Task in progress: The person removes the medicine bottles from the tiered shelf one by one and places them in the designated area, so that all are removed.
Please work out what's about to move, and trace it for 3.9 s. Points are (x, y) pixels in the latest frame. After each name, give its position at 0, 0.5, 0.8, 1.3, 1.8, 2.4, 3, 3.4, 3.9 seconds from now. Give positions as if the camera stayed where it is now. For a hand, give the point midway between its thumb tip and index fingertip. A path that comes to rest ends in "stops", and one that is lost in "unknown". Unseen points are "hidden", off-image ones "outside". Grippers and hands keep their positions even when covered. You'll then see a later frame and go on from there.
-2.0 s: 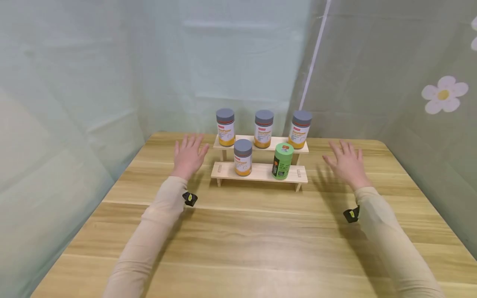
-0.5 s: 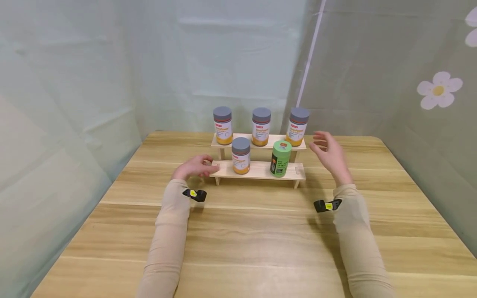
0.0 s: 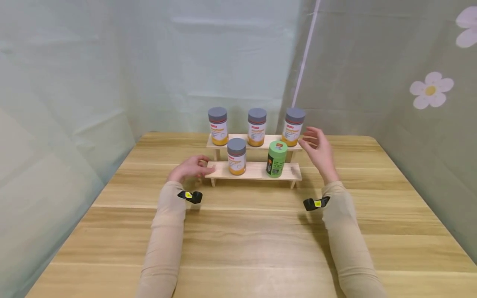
white and orange medicine bottle with gray cap: (293, 127) (293, 127) (293, 127) (293, 127) (293, 127) (297, 126) (309, 125) (318, 127) (316, 130)
right hand: (296, 133) (291, 129) (290, 129) (289, 128) (286, 130) (291, 129) (304, 127) (312, 130) (310, 132)

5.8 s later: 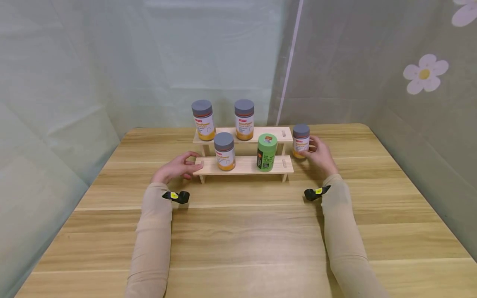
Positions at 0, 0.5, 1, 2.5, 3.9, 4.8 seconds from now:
right hand: (295, 144) (296, 145) (296, 146) (302, 126) (274, 122) (262, 119)

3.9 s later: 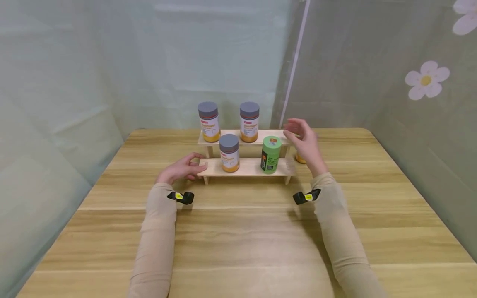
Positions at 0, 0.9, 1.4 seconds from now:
right hand: (279, 125) (267, 121) (261, 115)

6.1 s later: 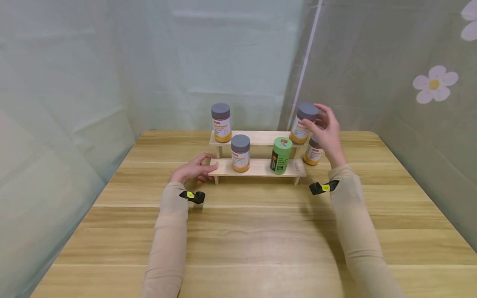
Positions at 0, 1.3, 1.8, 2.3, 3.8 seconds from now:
white and orange medicine bottle with gray cap: (303, 123) (330, 127) (341, 127) (347, 132) (339, 148)
right hand: (302, 111) (331, 117) (342, 117) (348, 122) (338, 137)

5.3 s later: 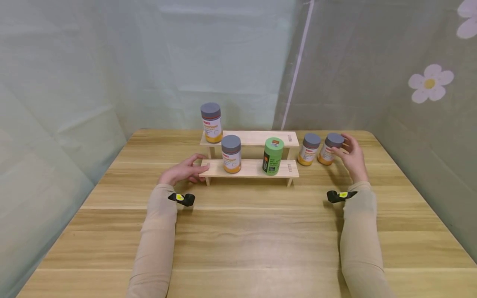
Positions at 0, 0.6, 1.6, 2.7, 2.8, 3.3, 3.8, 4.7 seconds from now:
right hand: (331, 139) (333, 134) (328, 123) (298, 124) (297, 124) (284, 125) (275, 127) (261, 116)

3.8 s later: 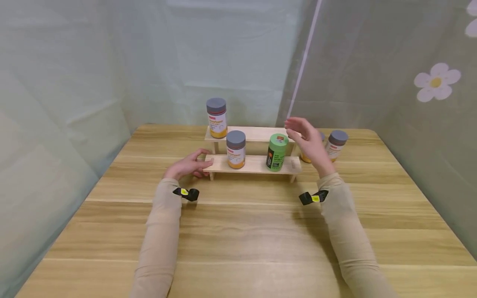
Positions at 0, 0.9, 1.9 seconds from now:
right hand: (280, 124) (266, 112) (245, 107)

